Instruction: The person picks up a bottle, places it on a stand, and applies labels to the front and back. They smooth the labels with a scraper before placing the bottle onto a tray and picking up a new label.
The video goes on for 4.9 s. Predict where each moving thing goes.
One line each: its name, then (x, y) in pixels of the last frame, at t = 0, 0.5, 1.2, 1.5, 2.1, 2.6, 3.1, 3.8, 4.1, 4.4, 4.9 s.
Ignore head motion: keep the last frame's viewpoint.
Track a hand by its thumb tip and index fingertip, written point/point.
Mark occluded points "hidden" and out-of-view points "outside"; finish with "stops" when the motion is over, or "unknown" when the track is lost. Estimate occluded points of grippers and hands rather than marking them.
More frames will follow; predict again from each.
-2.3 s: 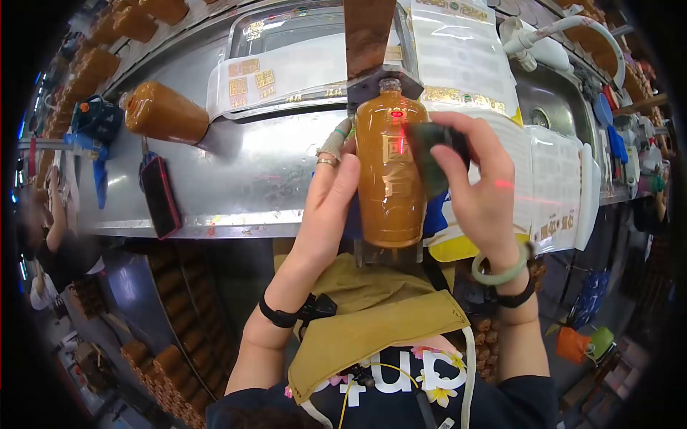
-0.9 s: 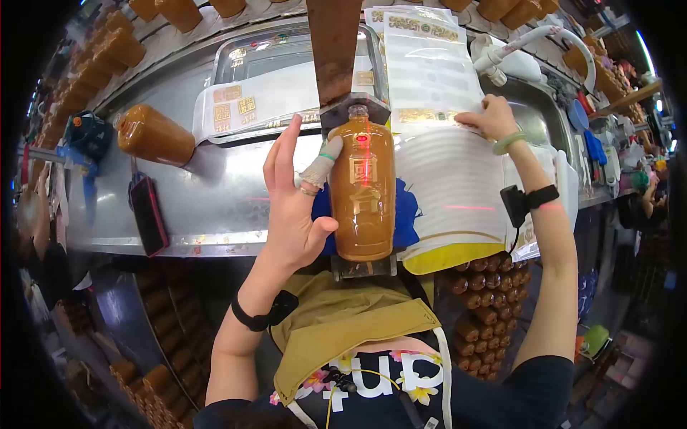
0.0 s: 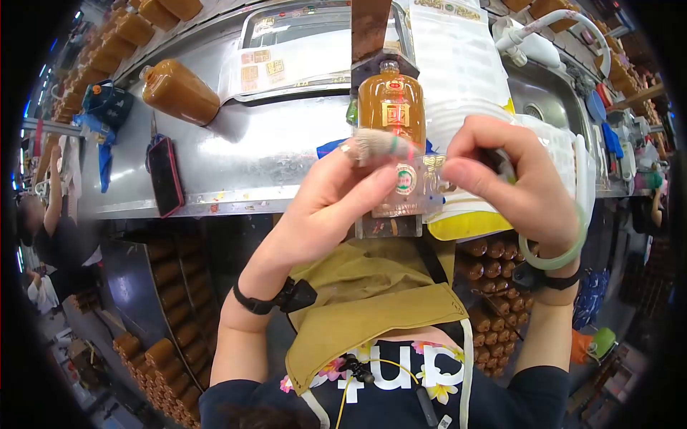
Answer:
amber ceramic bottle: (391, 120) (391, 120) (391, 120) (391, 120) (391, 120) (391, 120) (391, 120) (391, 120) (391, 120) (391, 120) (388, 140)
dark green scraper card: (494, 161) (460, 179) (455, 179) (456, 180) (455, 180) (455, 179) (455, 179) (455, 179) (473, 173) (447, 171) (451, 172)
left hand: (392, 169)/(408, 148) (367, 178)/(362, 152) (352, 165)/(353, 155) (363, 174)/(356, 156) (364, 174)/(358, 155) (364, 173)/(356, 155) (363, 173)/(356, 154) (364, 175)/(356, 154) (366, 174)/(354, 152) (365, 175)/(353, 153) (379, 215)/(348, 155)
right hand: (445, 170)/(450, 172) (427, 180)/(431, 178) (426, 176)/(428, 177) (426, 177)/(428, 177) (424, 175)/(427, 177) (424, 176)/(426, 177) (426, 176)/(425, 175) (425, 175)/(426, 175) (475, 151)/(477, 129) (453, 159)/(450, 141) (396, 210)/(431, 137)

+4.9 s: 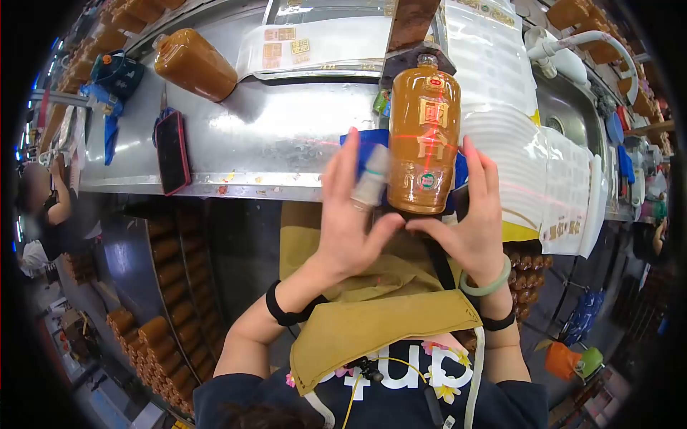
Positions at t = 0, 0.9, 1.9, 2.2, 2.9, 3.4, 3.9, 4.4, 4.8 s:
dark green scraper card: (480, 180) (487, 183) (489, 167) (482, 170) (474, 178) (466, 195) (445, 181) (427, 177) (409, 173)
clear strip label with green emblem: (426, 181) (420, 175) (420, 176) (420, 176) (422, 176) (433, 178) (410, 175) (418, 176) (421, 178)
left hand: (402, 216)/(379, 149) (412, 205)/(395, 152) (432, 211)/(459, 172) (415, 192)/(391, 127) (419, 199)/(401, 128) (428, 167)/(405, 110) (399, 154)/(391, 116) (418, 199)/(392, 132) (424, 203)/(387, 142)
right hand: (420, 212)/(466, 142) (456, 171)/(463, 143) (498, 167)/(504, 138) (487, 162)/(489, 142) (479, 172)/(480, 154) (473, 185)/(471, 166) (449, 176)/(451, 151) (435, 222)/(428, 198) (433, 182)/(420, 159)

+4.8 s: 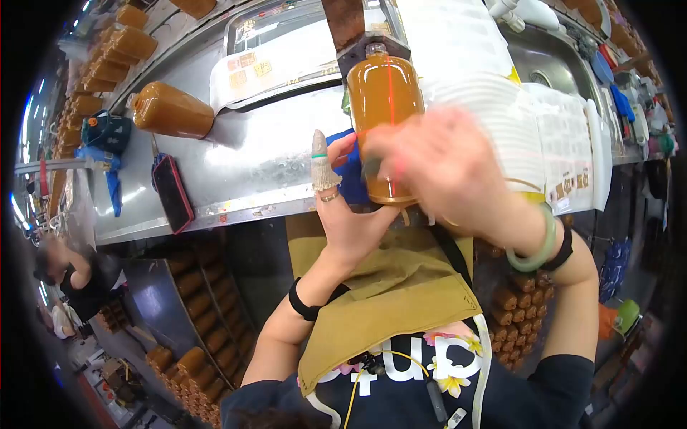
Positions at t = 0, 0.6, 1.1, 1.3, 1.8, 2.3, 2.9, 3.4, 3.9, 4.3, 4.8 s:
dark green scraper card: (372, 167) (404, 130) (429, 101) (390, 269) (496, 154) (484, 151) (420, 200) (391, 205) (426, 104) (417, 104) (391, 249)
clear strip label with green emblem: (396, 167) (401, 168) (404, 169) (396, 169) (398, 169) (399, 170) (397, 170) (376, 171) (379, 170) (390, 169) (391, 166)
left hand: (407, 191)/(351, 141) (401, 195)/(335, 135) (387, 192)/(343, 134) (388, 198)/(343, 132) (394, 183)/(386, 159) (398, 192)/(406, 180) (398, 201)/(371, 157) (395, 188)/(358, 128) (392, 190)/(344, 126) (383, 191)/(341, 128) (382, 190)/(346, 125)
right hand: (402, 170)/(379, 151) (403, 207)/(388, 196) (440, 105)/(435, 90) (412, 256)/(400, 266) (499, 159)/(514, 137) (498, 137)/(503, 116) (440, 216)/(426, 215) (430, 214)/(407, 207) (443, 118)/(438, 93) (446, 116)/(438, 103) (423, 234)/(406, 237)

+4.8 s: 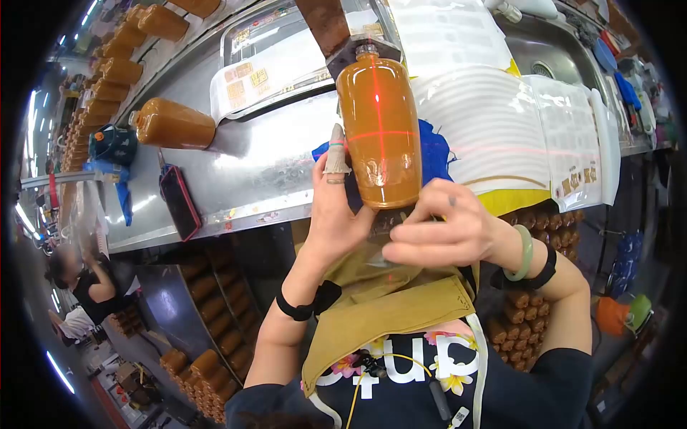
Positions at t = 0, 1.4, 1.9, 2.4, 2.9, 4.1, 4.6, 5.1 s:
dark green scraper card: (383, 255) (459, 165) (451, 167) (457, 148) hidden (400, 169) (403, 172) (407, 165)
left hand: (379, 194)/(338, 131) (375, 200)/(373, 184) (386, 195)/(413, 181) (384, 194)/(399, 177) (401, 190)/(338, 140) (384, 193)/(353, 138) (390, 195)/(341, 136) (394, 190)/(347, 140)
right hand: (417, 239)/(398, 243) (466, 151)/(468, 138) (459, 153)/(460, 137) (461, 143)/(467, 111) (369, 176)/(339, 166) (422, 162)/(408, 158) (433, 184)/(413, 186) (434, 192)/(411, 175)

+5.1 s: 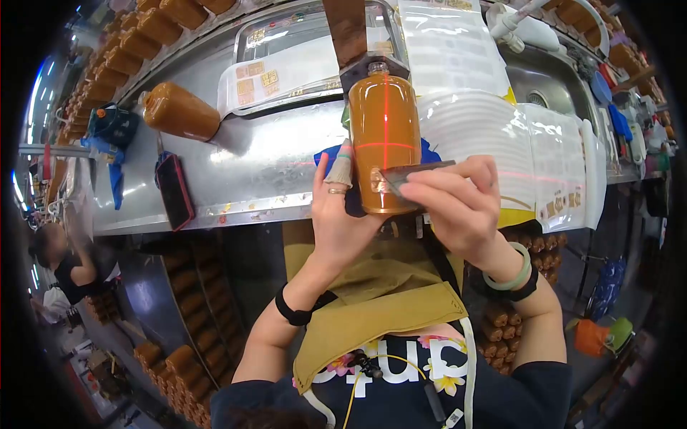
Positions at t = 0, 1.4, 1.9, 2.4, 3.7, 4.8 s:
dark green scraper card: (408, 175) hidden (409, 221) (463, 134) (423, 102) (433, 105)
square gold character label: (269, 82) hidden hidden (372, 132) (378, 125) (382, 125)
left hand: (391, 199)/(353, 147) (289, 108)/(287, 90) (301, 98)/(296, 59) (374, 154)/(321, 111) (394, 150)/(358, 112) (357, 137)/(352, 105)
right hand: (429, 202)/(411, 184) (401, 215)/(417, 161) (407, 213)/(387, 178) (421, 133)/(417, 113) (379, 109)/(386, 80) (388, 105)/(393, 80)

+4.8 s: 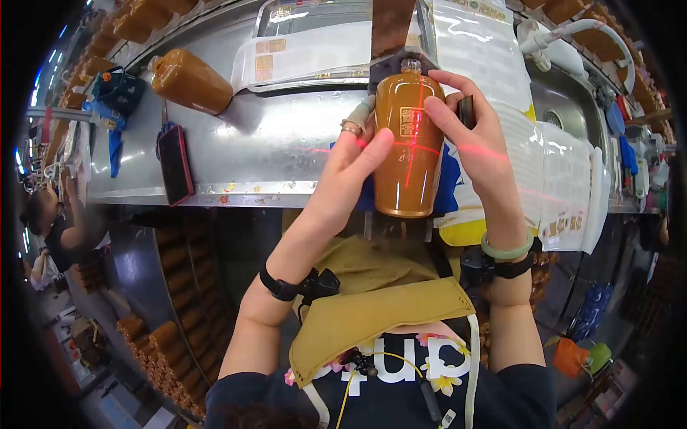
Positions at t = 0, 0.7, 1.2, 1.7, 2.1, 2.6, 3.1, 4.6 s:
dark green scraper card: (466, 113) (464, 114) (473, 118) (429, 201) (426, 201) (430, 200) (498, 180) (465, 118)
square gold character label: (412, 124) (413, 123) (416, 122) (415, 123) (415, 122) (416, 123) (394, 122) (418, 123)
left hand: (387, 134)/(382, 99) (420, 156)/(388, 100) (396, 139)/(382, 104) (408, 147)/(385, 102) (409, 147)/(386, 101) (410, 151)/(373, 99) (405, 202)/(383, 122) (424, 152)/(393, 104)
right hand: (422, 106)/(428, 80) (418, 115)/(428, 80) (436, 106)/(440, 81) (433, 189)/(432, 168) (429, 186)/(428, 164) (435, 186)/(432, 165) (515, 164)/(517, 144) (423, 113)/(438, 105)

